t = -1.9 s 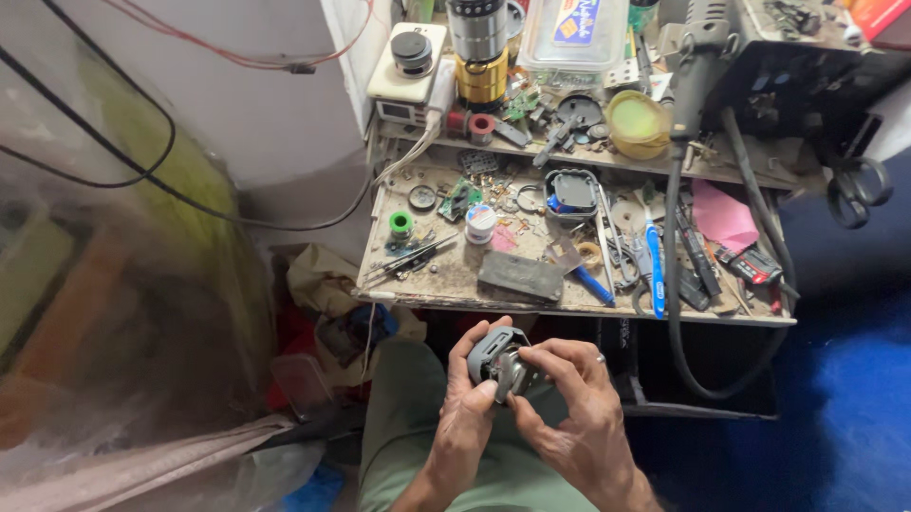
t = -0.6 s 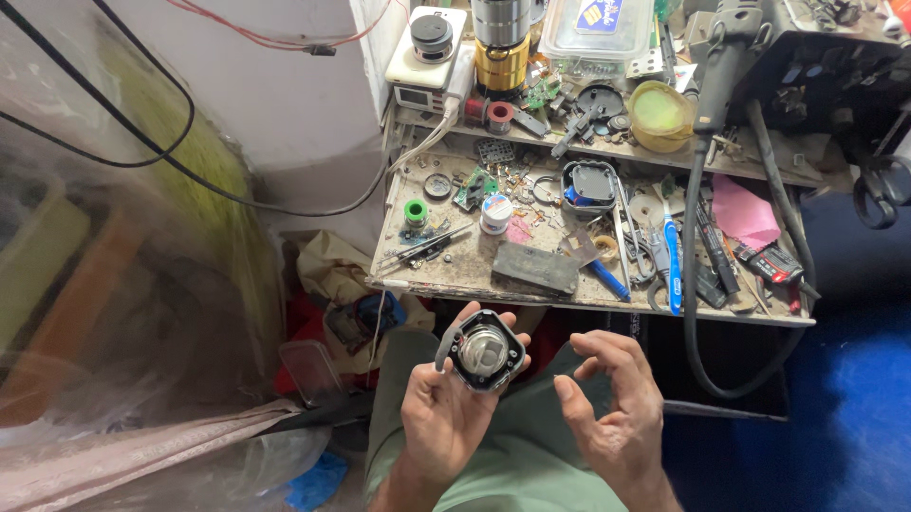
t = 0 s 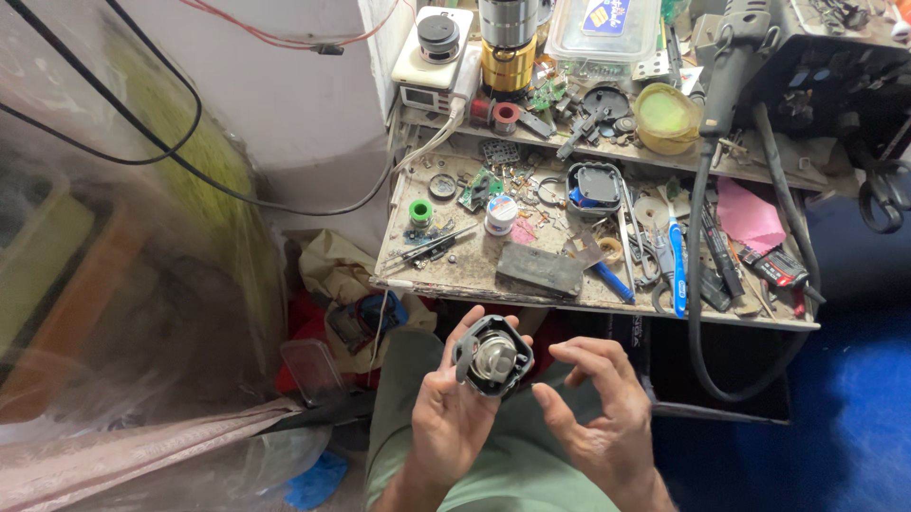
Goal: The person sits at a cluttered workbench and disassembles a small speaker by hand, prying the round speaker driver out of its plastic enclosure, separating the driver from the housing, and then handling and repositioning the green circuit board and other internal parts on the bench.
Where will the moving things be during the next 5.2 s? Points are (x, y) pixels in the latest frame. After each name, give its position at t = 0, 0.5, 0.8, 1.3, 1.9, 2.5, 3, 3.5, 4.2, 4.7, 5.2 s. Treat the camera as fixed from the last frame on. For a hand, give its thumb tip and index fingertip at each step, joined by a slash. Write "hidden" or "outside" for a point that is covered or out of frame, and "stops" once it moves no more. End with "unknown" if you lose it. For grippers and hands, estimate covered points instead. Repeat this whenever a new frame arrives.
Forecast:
round speaker driver with foam strip: (495, 357) (504, 364) (505, 368) (511, 371) (525, 374) (509, 370) (496, 374) (501, 376) (521, 379) (539, 355) (550, 345)
left hand: (455, 367)/(482, 307) (469, 379)/(484, 312) (476, 388)/(483, 317) (490, 392)/(485, 316) (500, 397)/(477, 316) (481, 387)/(487, 317) (467, 380)/(481, 315) (472, 390)/(483, 318) (454, 376)/(467, 312) (464, 376)/(476, 316) (469, 372)/(478, 312)
right hand: (537, 390)/(557, 348) (505, 396)/(525, 344) (514, 395)/(523, 349) (520, 393)/(528, 349) (517, 393)/(524, 355) (515, 389)/(526, 347) (501, 397)/(518, 354) (507, 406)/(516, 345) (498, 397)/(528, 338) (519, 379)/(528, 328) (547, 359)/(548, 324)

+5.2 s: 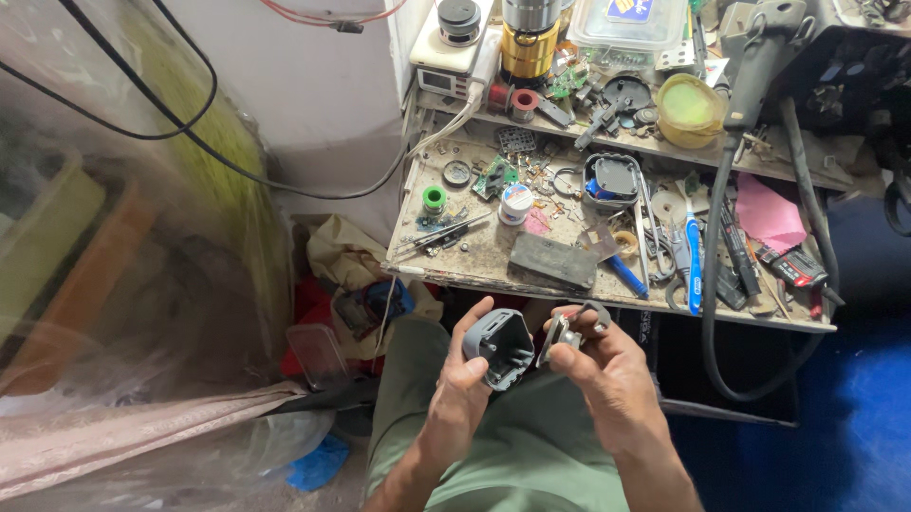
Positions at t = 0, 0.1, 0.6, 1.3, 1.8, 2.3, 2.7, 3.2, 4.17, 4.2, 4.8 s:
gray plastic speaker housing: (498, 348) (499, 347) (500, 348) (498, 347) (492, 346) (488, 350) (491, 351) (484, 346) stops
round speaker driver with foam strip: (559, 338) (562, 338) (557, 338) (547, 343) (538, 350) (568, 348) (569, 349) (554, 345) (547, 353) stops
left hand: (478, 361)/(489, 302) (478, 361)/(491, 302) (468, 350)/(493, 301) (477, 358)/(492, 304) (484, 371)/(481, 303) (475, 375)/(473, 303) (480, 375)/(477, 305) (473, 369)/(470, 303) stops
right hand: (556, 353)/(559, 318) (557, 352)/(561, 316) (555, 348)/(551, 313) (533, 365)/(542, 318) (531, 374)/(533, 328) (604, 348)/(555, 320) (606, 342)/(555, 321) (577, 354)/(554, 315) (570, 358)/(540, 328) (569, 359)/(540, 328) (561, 373)/(542, 329)

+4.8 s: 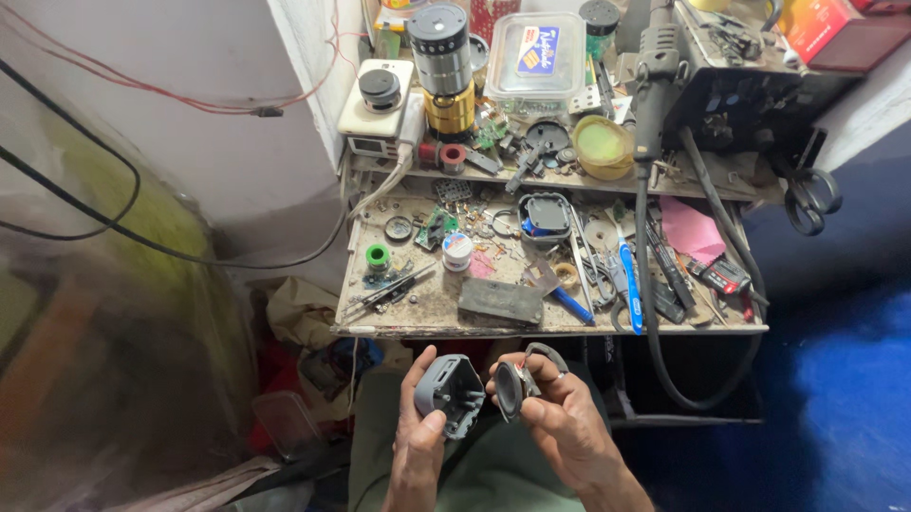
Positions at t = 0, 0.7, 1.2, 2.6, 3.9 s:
round speaker driver with foam strip: (512, 390) (515, 389) (507, 387) (496, 389) (501, 373)
left hand: (436, 415)/(430, 351) (442, 414)/(435, 353) (443, 420)/(438, 353) (449, 418)/(442, 351) (434, 390)/(457, 349)
right hand: (525, 407)/(505, 364) (515, 409)/(512, 365) (503, 411)/(502, 368) (489, 421)/(495, 371) (500, 392)/(502, 364)

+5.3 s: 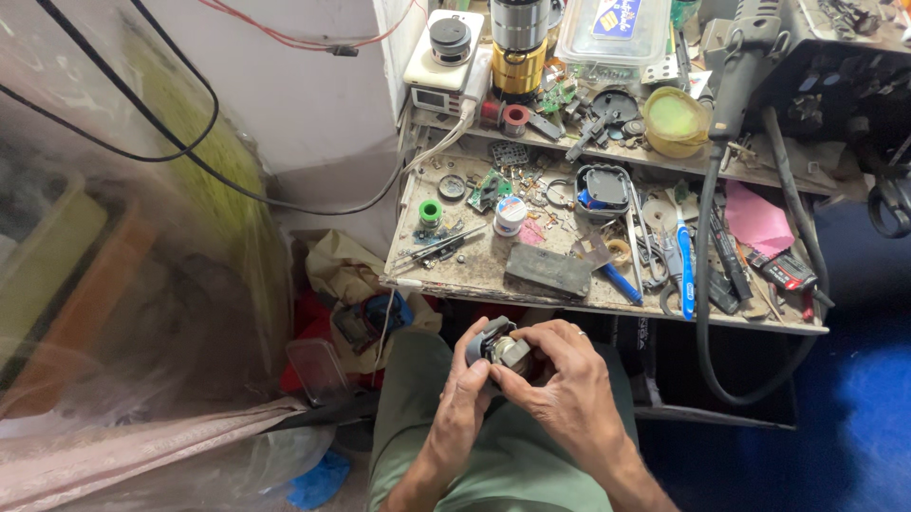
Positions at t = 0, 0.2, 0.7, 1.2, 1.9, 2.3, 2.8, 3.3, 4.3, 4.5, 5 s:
gray plastic speaker housing: (488, 348) (486, 347) (490, 357) (487, 358) (491, 359) (493, 362) (493, 363) (498, 365) (492, 360) (493, 360) (514, 420)
round speaker driver with foam strip: (510, 353) (505, 356) (492, 359) (492, 361) (501, 363) (504, 369) (504, 370) (506, 370) (519, 369) (563, 341) (546, 342)
left hand: (476, 361)/(487, 322) (470, 361)/(487, 324) (457, 357)/(481, 319) (456, 360)/(475, 317) (464, 365)/(475, 316) (469, 368)/(479, 319) (466, 363)/(482, 320) (467, 361)/(491, 326) (462, 355)/(488, 328) (460, 352)/(476, 319) (493, 366)/(520, 375)
right hand: (498, 371)/(514, 338) (492, 372)/(510, 338) (522, 380)/(519, 348) (514, 385)/(516, 350) (510, 398)/(513, 342) (512, 396)/(515, 352) (514, 396)/(517, 362) (519, 394)/(520, 363) (537, 392)/(540, 358) (580, 363)/(588, 334) (561, 365)/(566, 335)

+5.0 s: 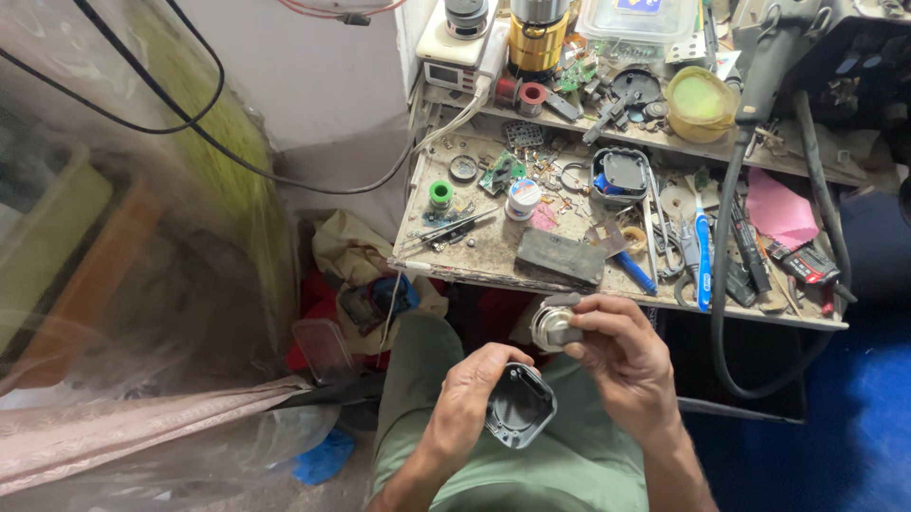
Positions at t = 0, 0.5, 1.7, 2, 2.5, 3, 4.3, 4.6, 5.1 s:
gray plastic speaker housing: (520, 405) (523, 409) (505, 378) (504, 375) (507, 377) (510, 375) (504, 372) stops
round speaker driver with foam strip: (555, 329) (540, 350) (515, 376) (510, 378) (515, 374) (517, 374) (509, 382) (512, 373) (508, 371)
left hand: (500, 351)/(527, 361) (512, 355)/(515, 362) (469, 355)/(498, 344) (466, 354)/(492, 337) (465, 361)/(492, 323) (471, 358)/(493, 319) (479, 368)/(498, 330) stops
right hand: (569, 352)/(576, 322) (560, 371)/(559, 345) (521, 403)/(537, 374) (512, 405)/(526, 377) (523, 392)/(538, 366) (527, 394)/(542, 364) (513, 414)/(520, 358) (519, 396)/(523, 351) (525, 387)/(522, 357)

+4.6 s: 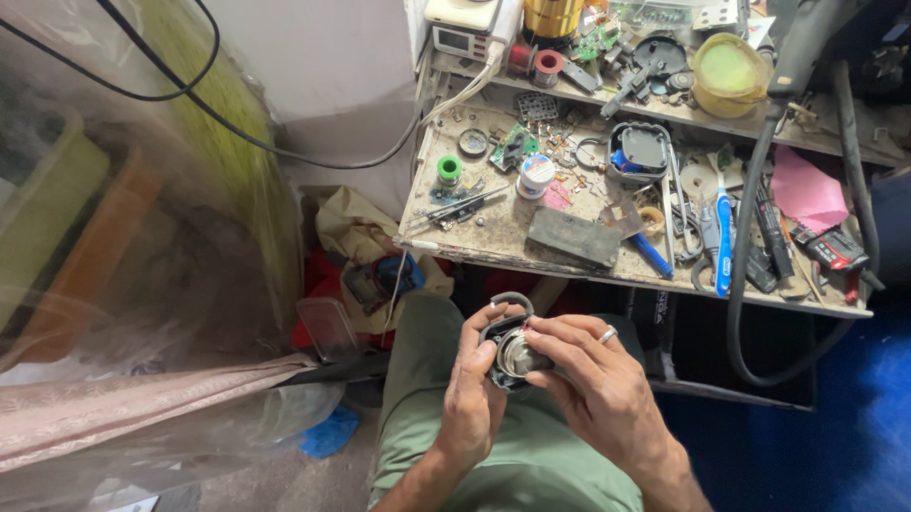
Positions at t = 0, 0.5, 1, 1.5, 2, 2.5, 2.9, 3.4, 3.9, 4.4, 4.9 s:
round speaker driver with foam strip: (520, 354) (516, 352) (517, 360) (517, 364) (519, 354) (503, 341) (517, 350) (523, 358) (525, 359) (531, 354) (533, 352)
left hand: (485, 346)/(507, 309) (487, 344)/(502, 307) (490, 361)/(499, 309) (496, 370)/(500, 313) (490, 353)/(500, 305) (474, 334)/(493, 301) (488, 349)/(496, 305) (499, 362)/(505, 305) (500, 363)/(508, 310) (502, 364)/(509, 306) (492, 353)/(509, 304)
right hand: (526, 377)/(532, 332) (533, 367)/(530, 338) (523, 385)/(523, 346) (531, 389)/(526, 354) (526, 379)/(536, 340) (579, 350)/(573, 319) (524, 381)/(538, 334) (519, 386)/(534, 329) (523, 388)/(537, 334) (524, 380)/(547, 326) (525, 377)/(558, 319)

